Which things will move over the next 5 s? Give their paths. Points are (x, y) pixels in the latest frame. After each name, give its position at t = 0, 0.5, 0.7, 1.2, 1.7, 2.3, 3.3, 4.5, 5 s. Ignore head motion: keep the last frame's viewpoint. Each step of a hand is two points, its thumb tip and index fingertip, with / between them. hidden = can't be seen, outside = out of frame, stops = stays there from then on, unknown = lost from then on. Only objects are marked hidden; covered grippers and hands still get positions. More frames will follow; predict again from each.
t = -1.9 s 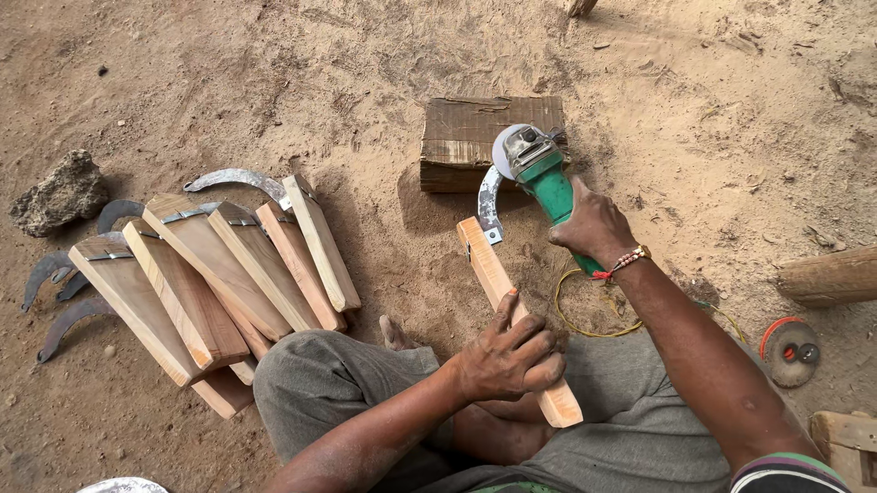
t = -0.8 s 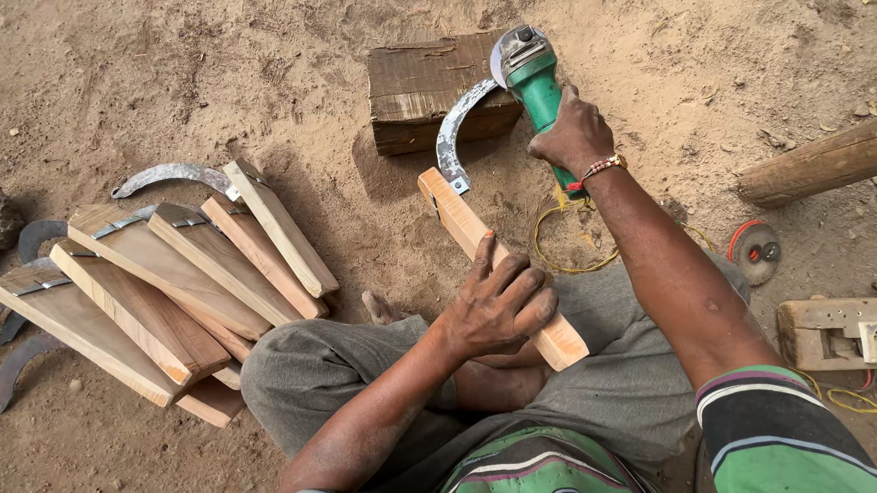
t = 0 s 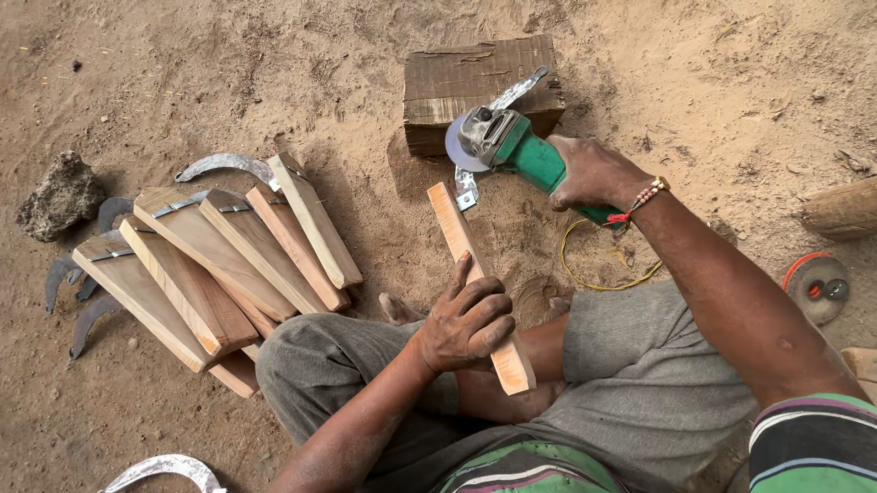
green angle grinder: (528, 155) (526, 155) (524, 143) (533, 123) (610, 88) (537, 114) (511, 177) (546, 171) (574, 124)
curved blade cutter with wooden base: (474, 277) (480, 275) (484, 279) (494, 276) (343, 170) (312, 164) (317, 168) (484, 275) (479, 276)
left hand: (511, 332)/(510, 319) (507, 330)/(509, 314) (515, 327)/(512, 309) (537, 329)/(522, 294) (382, 178)/(297, 140) (274, 141)/(227, 146) (288, 146)/(226, 139) (519, 328)/(525, 321) (514, 333)/(521, 316)
right hand: (554, 199)/(554, 153) (547, 207)/(552, 161) (548, 199)/(552, 157) (558, 175)/(566, 135) (595, 137)/(615, 103) (539, 160)/(550, 123) (520, 219)/(530, 183) (572, 218)/(576, 184) (593, 171)/(608, 135)

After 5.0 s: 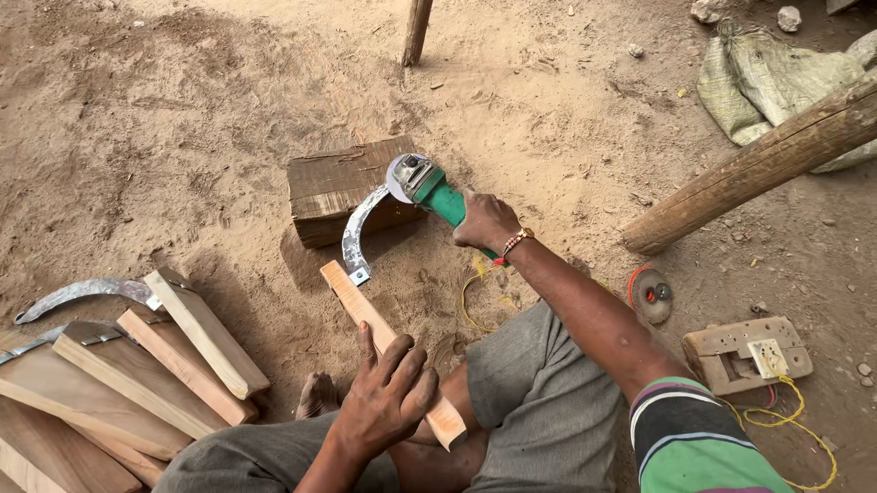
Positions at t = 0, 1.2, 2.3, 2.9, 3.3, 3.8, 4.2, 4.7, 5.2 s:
green angle grinder: (443, 200) (522, 191) (537, 179) (538, 178) (545, 180) (542, 181) (540, 182) (531, 182) (528, 178)
curved blade cutter with wooden base: (386, 342) (357, 169) (344, 157) (346, 197) (222, 203) (345, 175) (362, 183) (362, 182) outside
left hand: (430, 389)/(432, 369) (330, 179)/(261, 153) (349, 164)/(274, 156) (366, 227)/(305, 223) (311, 212)/(206, 230) (319, 162)/(264, 138) (386, 204)/(297, 156) (374, 222)/(325, 164) outside
right hand: (467, 235)/(471, 205) (505, 215)/(509, 200) (521, 207)/(524, 194) (522, 209)/(526, 195) (526, 209)/(529, 196) (526, 209)/(530, 193) (524, 208)/(530, 194) (518, 208)/(522, 193) (517, 203)/(522, 190)

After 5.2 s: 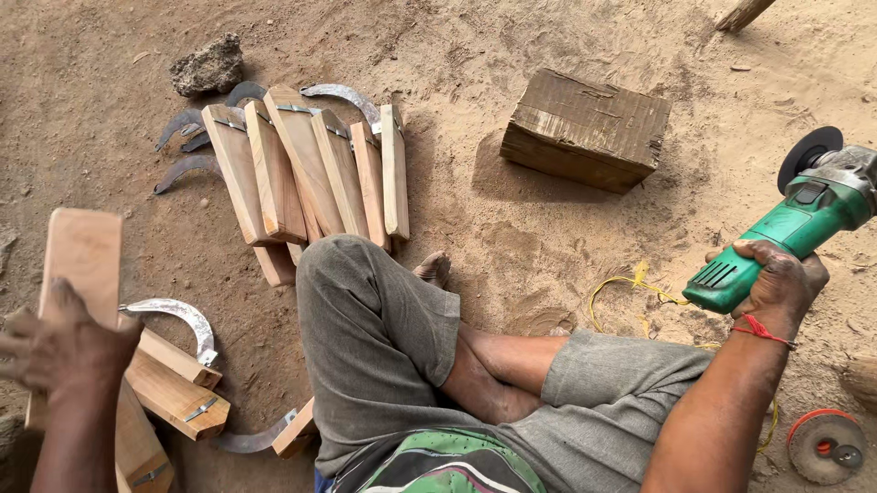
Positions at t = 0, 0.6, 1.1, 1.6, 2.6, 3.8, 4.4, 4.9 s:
green angle grinder: (787, 226) (781, 224) (770, 234) (776, 237) (769, 239) (750, 269) (773, 230) (773, 228)
curved blade cutter with wooden base: (77, 308) outside stops
left hand: (164, 318)/(69, 273) (545, 484)/(636, 486) outside outside outside outside (512, 262)/(521, 269) (483, 267)/(490, 261)
right hand: (747, 244)/(766, 235) (740, 244)/(762, 230) (743, 245)/(748, 239) (744, 252)/(767, 235) (749, 249)/(764, 239) (753, 246)/(745, 239) (740, 246)/(763, 233) (734, 245)/(752, 235)

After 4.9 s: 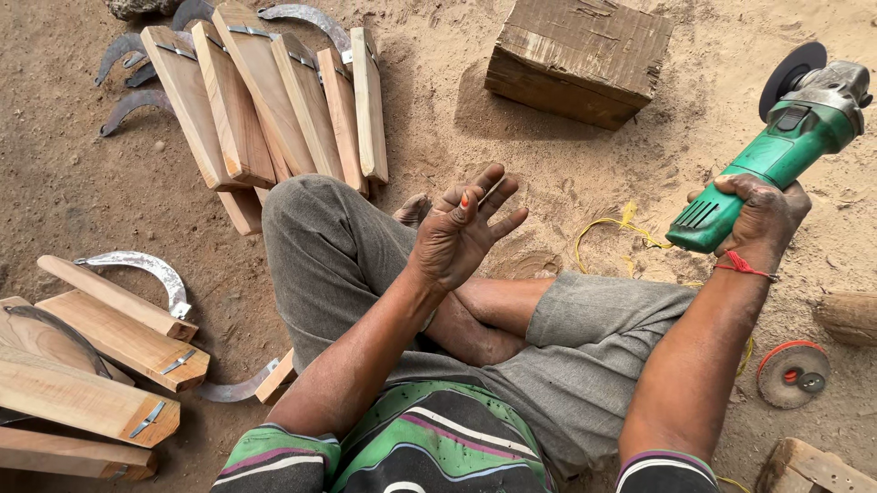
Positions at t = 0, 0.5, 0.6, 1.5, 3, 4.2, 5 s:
green angle grinder: (771, 159) (764, 155) (766, 154) (693, 230) (750, 151) (653, 135) (646, 137)
curved blade cutter with wooden base: (185, 107) (185, 107) (185, 107) (185, 107) (514, 149) (532, 173) (525, 169)
left hand: (466, 204)/(473, 198) (452, 210)/(474, 198) (444, 220)/(467, 206) (206, 195)/(224, 192) (526, 201)/(492, 138) (531, 212)/(522, 168) (527, 207)/(523, 161)
right hand: (729, 178)/(748, 168) (728, 174)/(747, 160) (728, 174)/(749, 158) (671, 201)/(691, 179) (700, 185)/(722, 167) (643, 184)/(678, 132) (638, 182)/(675, 133)

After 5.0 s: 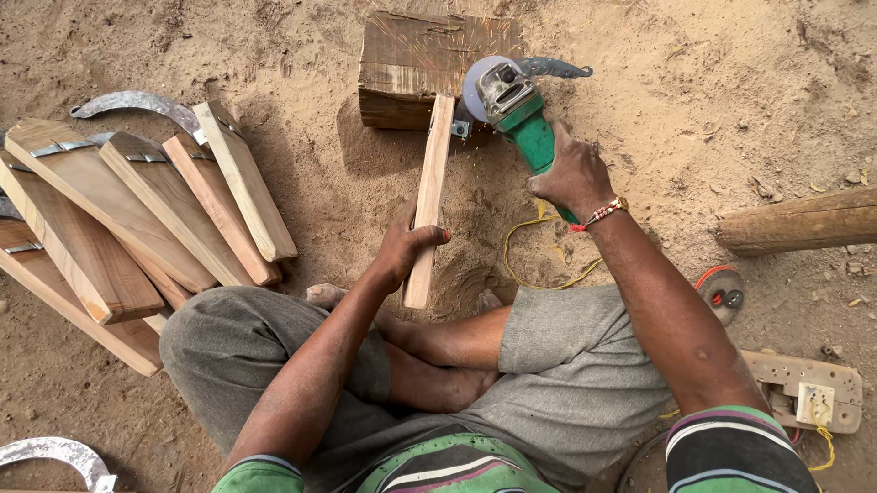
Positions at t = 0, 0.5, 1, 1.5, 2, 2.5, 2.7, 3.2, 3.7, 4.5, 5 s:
green angle grinder: (530, 133) (526, 134) (535, 121) (532, 118) (524, 112) (521, 108) (525, 115) (532, 112) (529, 120) (533, 124) (514, 122)
curved blade cutter with wooden base: (430, 199) (429, 198) (434, 199) (436, 197) (439, 198) (439, 198) (437, 196) (426, 185) (419, 179) (473, 207) (473, 207)
left hand: (446, 238)/(426, 188) (444, 239)/(422, 191) (451, 244)/(416, 194) (452, 244)/(413, 190) (456, 243)/(416, 193) (455, 242)/(416, 192) (452, 240)/(416, 196) (441, 230)/(418, 226) (424, 237)/(417, 237) (556, 121)/(553, 139) (544, 119)/(543, 126)
right hand: (537, 177)/(554, 122) (538, 179)/(553, 125) (548, 172)/(560, 122) (546, 174)/(557, 119) (542, 166)/(553, 116) (537, 157)/(548, 108) (534, 164)/(551, 118) (526, 163)/(551, 118) (526, 165)/(546, 122) (537, 175)/(564, 130) (535, 195)/(547, 123)

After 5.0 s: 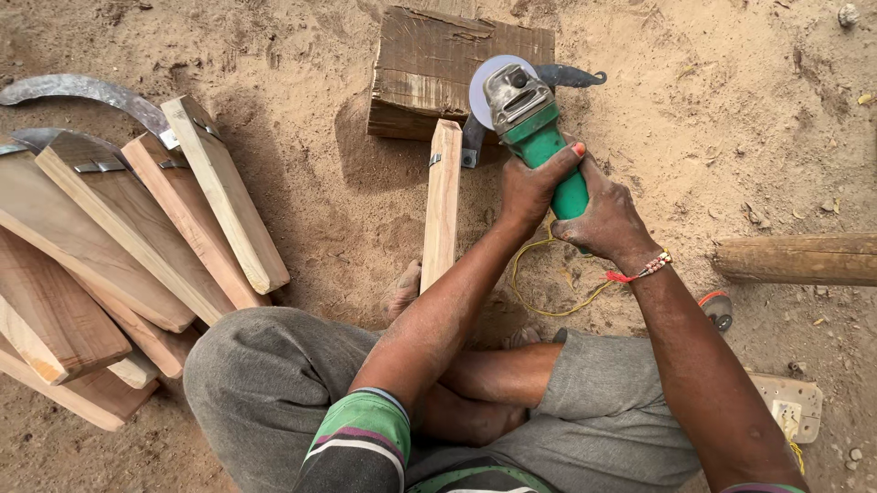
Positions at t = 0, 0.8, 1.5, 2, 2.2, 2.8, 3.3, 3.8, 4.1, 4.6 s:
green angle grinder: (540, 145) (547, 140) (543, 142) (551, 108) (539, 108) (597, 135) (711, 185) (819, 179) (861, 186) (737, 164)
curved blade cutter with wooden base: (441, 219) (441, 219) (441, 219) (441, 219) (441, 219) (441, 219) (441, 219) (441, 219) (490, 235) (474, 254)
left hand: (578, 149)/(570, 152) (585, 144)/(576, 153) (579, 146)/(573, 151) (580, 116)/(571, 131) (577, 105)/(567, 120) (638, 153)/(614, 146) (719, 251)/(656, 188) (485, 263)/(455, 262) (519, 262)/(467, 252) (483, 267)/(460, 254)
right hand: (557, 223)/(573, 147) (557, 219)/(583, 147) (544, 216)/(577, 147) (548, 195)/(578, 128) (552, 192)/(577, 117) (583, 223)/(623, 151) (660, 218)/(669, 186) (749, 203)/(798, 155) (771, 214)/(841, 161) (671, 207)/(704, 162)

